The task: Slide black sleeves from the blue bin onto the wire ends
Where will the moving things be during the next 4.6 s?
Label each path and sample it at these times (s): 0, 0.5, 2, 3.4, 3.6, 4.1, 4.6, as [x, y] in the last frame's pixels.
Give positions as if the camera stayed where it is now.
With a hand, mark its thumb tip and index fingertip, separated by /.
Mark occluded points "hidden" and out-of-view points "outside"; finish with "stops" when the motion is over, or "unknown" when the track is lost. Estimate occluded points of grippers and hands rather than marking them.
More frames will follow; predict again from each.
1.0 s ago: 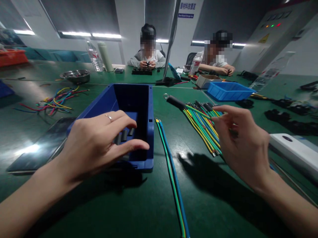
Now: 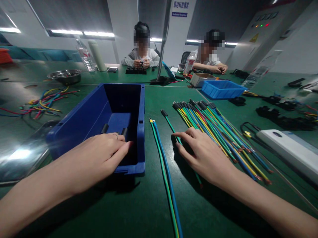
green-yellow wire with black sleeve: [180, 141] [182, 140] [187, 130] stops
blue wire with metal lug: [168, 172] [168, 172] [168, 173] [204, 136] [209, 128] [207, 128] [207, 132]
black sleeve: hidden hidden hidden hidden hidden [121, 147] [132, 129]
right hand: [176, 143]/[171, 137] [176, 141]/[173, 134] [167, 158]/[161, 155] [187, 134]/[185, 132] [198, 128]/[196, 127] [202, 127]/[199, 127] [206, 130]/[203, 132]

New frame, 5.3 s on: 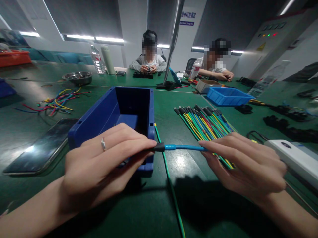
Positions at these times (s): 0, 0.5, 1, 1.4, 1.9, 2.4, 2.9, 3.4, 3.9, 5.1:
blue wire with metal lug: [209, 150] [206, 152] [205, 152] stops
black sleeve: [156, 147] [164, 151] [166, 150] [167, 154] [168, 154] [168, 152] [165, 153] stops
left hand: [147, 148]/[153, 147] [153, 160]/[158, 145] [150, 154]/[154, 148] [150, 156]/[156, 151] [150, 157]/[155, 153] [145, 157]/[152, 153] [143, 152]/[149, 158] [148, 147]/[151, 156] [155, 154]/[154, 148] [157, 154]/[158, 147]
right hand: [202, 146]/[200, 148] [199, 148]/[195, 150] [201, 148]/[197, 149] [200, 149]/[195, 150] [200, 150]/[195, 149] [200, 149]/[197, 149] [198, 150]/[193, 149] [197, 149]/[194, 149] [198, 148]/[196, 149] [196, 150]/[193, 149]

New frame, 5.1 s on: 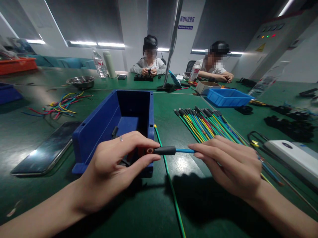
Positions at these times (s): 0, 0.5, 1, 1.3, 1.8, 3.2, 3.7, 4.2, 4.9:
blue wire with metal lug: [201, 152] [202, 152] [202, 153] [204, 154] [202, 155] [190, 153] [193, 150] [197, 154] [187, 149]
black sleeve: [164, 151] [164, 149] [164, 151] [168, 151] [167, 152] [146, 138] [151, 118] [172, 121] [169, 115]
left hand: [156, 154]/[157, 147] [156, 152]/[158, 151] [156, 153]/[156, 152] [155, 152]/[154, 152] [156, 151]/[153, 159] [140, 127]/[130, 143] [131, 121]/[123, 121] [140, 154]/[134, 163] [138, 161]/[134, 158]
right hand: [195, 150]/[191, 149] [194, 150]/[191, 149] [203, 151]/[182, 151] [207, 151]/[181, 150] [205, 152]/[181, 150] [200, 152]/[177, 144] [196, 150]/[184, 137] [187, 146]/[179, 141] [189, 153]/[177, 144]

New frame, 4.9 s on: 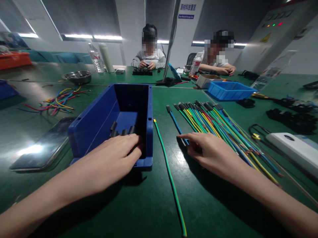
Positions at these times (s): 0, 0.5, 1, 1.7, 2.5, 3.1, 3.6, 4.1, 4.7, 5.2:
blue wire with metal lug: [187, 143] [195, 134] [194, 133] [191, 129] stops
green-yellow wire with ring terminal: [169, 173] [169, 173] [169, 173] [187, 161] [205, 132] [210, 133] [205, 139] [201, 144] [197, 148] [197, 145]
black sleeve: [169, 109] [175, 106] [176, 106] [177, 106] hidden hidden hidden hidden hidden hidden
black sleeve: hidden hidden hidden hidden [134, 129] [133, 127] [139, 132] [144, 142] [149, 147] [154, 145]
left hand: [137, 155]/[134, 153] [137, 151]/[134, 153] [134, 157]/[134, 159] [127, 155]/[132, 156] [129, 124]/[132, 123] [139, 131]/[134, 121] [140, 136]/[139, 127] [151, 149]/[152, 139] [154, 154]/[154, 143] [156, 151]/[153, 139]
right hand: [189, 147]/[177, 138] [196, 138]/[190, 132] [194, 138]/[188, 132] [175, 156]/[178, 156] [200, 131]/[195, 131] [214, 130]/[209, 127] [213, 132]/[205, 133] [210, 137]/[199, 138] [208, 140]/[195, 143] [207, 136]/[198, 137]

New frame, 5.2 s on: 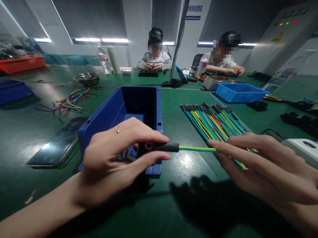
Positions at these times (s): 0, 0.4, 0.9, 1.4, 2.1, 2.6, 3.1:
green-yellow wire with ring terminal: [210, 149] [215, 145] [214, 144] [208, 145] [209, 147] [207, 148] [196, 130]
black sleeve: [165, 147] [172, 139] [170, 142] [167, 139] [173, 149] [172, 145] [152, 119]
left hand: [167, 154]/[165, 141] [171, 157]/[163, 137] [165, 151]/[160, 142] [163, 142]/[160, 134] [158, 153]/[157, 156] [162, 145]/[153, 149] unknown
right hand: [220, 140]/[211, 142] [224, 141]/[216, 142] [225, 140]/[218, 143] [208, 143]/[205, 143] [220, 145]/[211, 148] [205, 147]/[216, 151] [211, 139]/[213, 143]

